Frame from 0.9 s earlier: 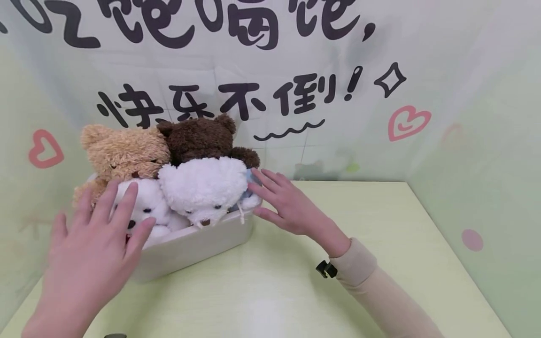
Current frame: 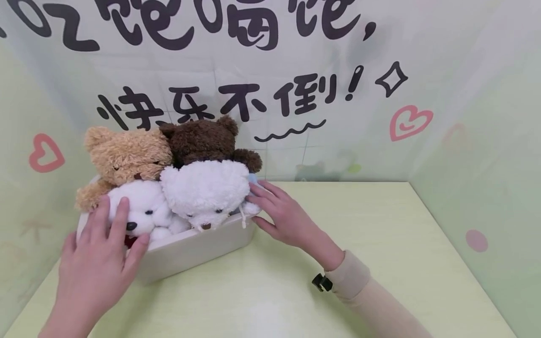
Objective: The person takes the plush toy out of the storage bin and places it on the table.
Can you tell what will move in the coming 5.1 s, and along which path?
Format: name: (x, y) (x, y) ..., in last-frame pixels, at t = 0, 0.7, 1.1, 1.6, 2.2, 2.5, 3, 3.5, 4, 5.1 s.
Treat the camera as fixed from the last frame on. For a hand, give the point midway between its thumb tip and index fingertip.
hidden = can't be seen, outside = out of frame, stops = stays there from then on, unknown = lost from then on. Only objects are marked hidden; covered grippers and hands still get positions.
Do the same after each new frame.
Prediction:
white plastic storage bin: (173, 241) (187, 228) (197, 223) (204, 221) stops
white teddy bear in blue hoodie: (209, 199) (216, 196) (222, 194) (226, 192) (226, 192) (218, 193) (219, 193) (221, 191) (224, 186) (239, 172)
dark brown teddy bear: (205, 146) (223, 144) (231, 143) (239, 141) stops
white plush dog in red jacket: (144, 214) (154, 199) (162, 195) (172, 193) stops
left hand: (130, 216) (139, 199) (148, 194) (158, 192) stops
right hand: (243, 208) (249, 213) (256, 214) (261, 217) (223, 197) (205, 203) (210, 195) (216, 193) (215, 189) (239, 159)

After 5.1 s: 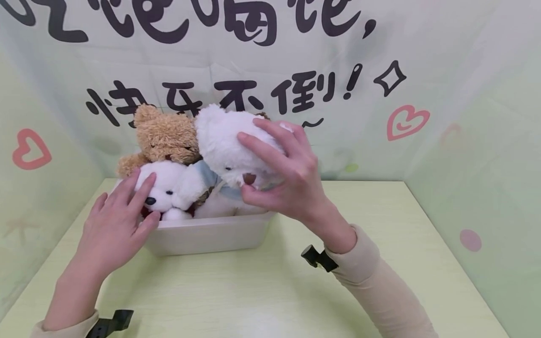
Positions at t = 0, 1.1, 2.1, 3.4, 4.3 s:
white teddy bear in blue hoodie: (237, 174) (272, 142) (350, 140) (310, 189) (301, 189)
right hand: (237, 160) (304, 109) (380, 102) (307, 151) (293, 152)

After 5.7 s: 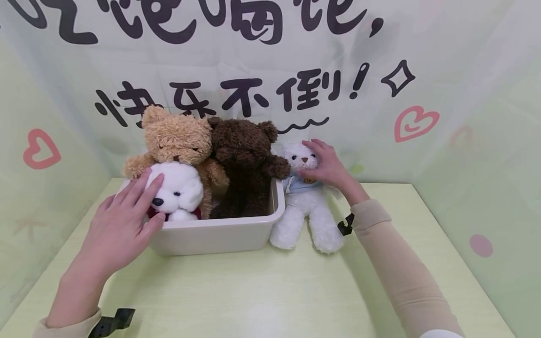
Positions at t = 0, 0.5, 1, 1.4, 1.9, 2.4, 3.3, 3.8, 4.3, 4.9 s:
dark brown teddy bear: (244, 166) (244, 166) (244, 166) (244, 166) (244, 166) (239, 172) (242, 173) (245, 166) (256, 148) (281, 137)
right hand: (293, 157) (292, 160) (291, 143) (266, 135) (225, 158) (218, 158) (224, 159) (233, 151) (245, 127) (288, 108)

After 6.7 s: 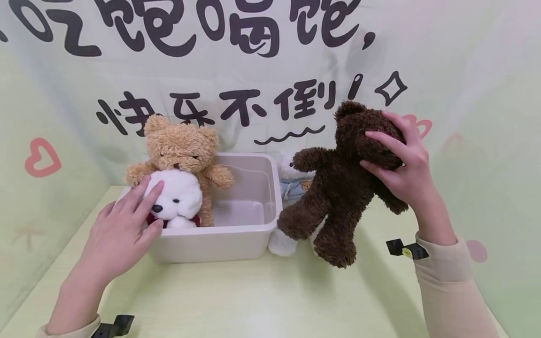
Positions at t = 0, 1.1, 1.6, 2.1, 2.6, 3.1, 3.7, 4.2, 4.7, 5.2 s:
dark brown teddy bear: (345, 183) (330, 222) (326, 234) (318, 237) (313, 245) (310, 248) (311, 248) (311, 251) (310, 254) (305, 250)
right hand: (355, 150) (322, 188) (313, 199) (306, 204) (302, 213) (301, 213) (303, 211) (303, 216) (304, 218) (301, 214)

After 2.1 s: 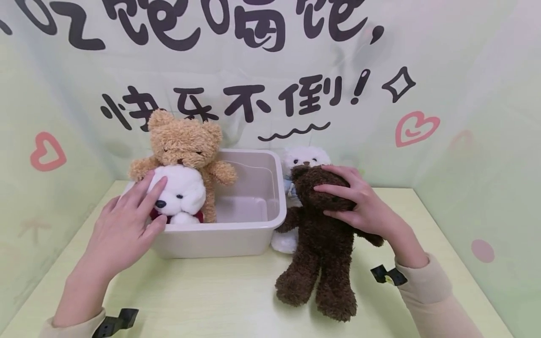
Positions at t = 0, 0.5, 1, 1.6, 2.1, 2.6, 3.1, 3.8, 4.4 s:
dark brown teddy bear: (325, 238) (319, 246) (316, 247) (316, 248) (316, 251) (315, 254) (311, 250) stops
right hand: (310, 202) (306, 211) (305, 211) (307, 209) (307, 214) (307, 216) (305, 212) (248, 204) (192, 193)

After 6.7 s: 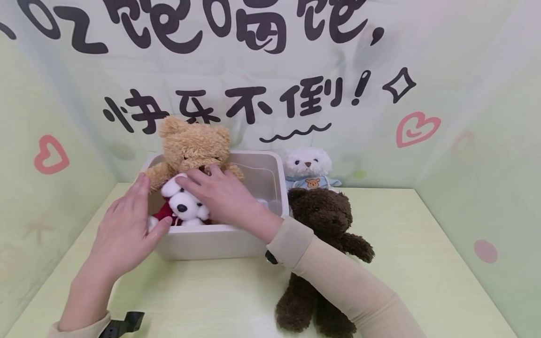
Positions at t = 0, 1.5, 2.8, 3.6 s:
white plush dog in red jacket: (184, 205) (202, 201) (257, 180) (297, 146)
left hand: (151, 196) (159, 204) (161, 199) (162, 199)
right hand: (184, 192) (210, 187) (264, 161) (313, 131)

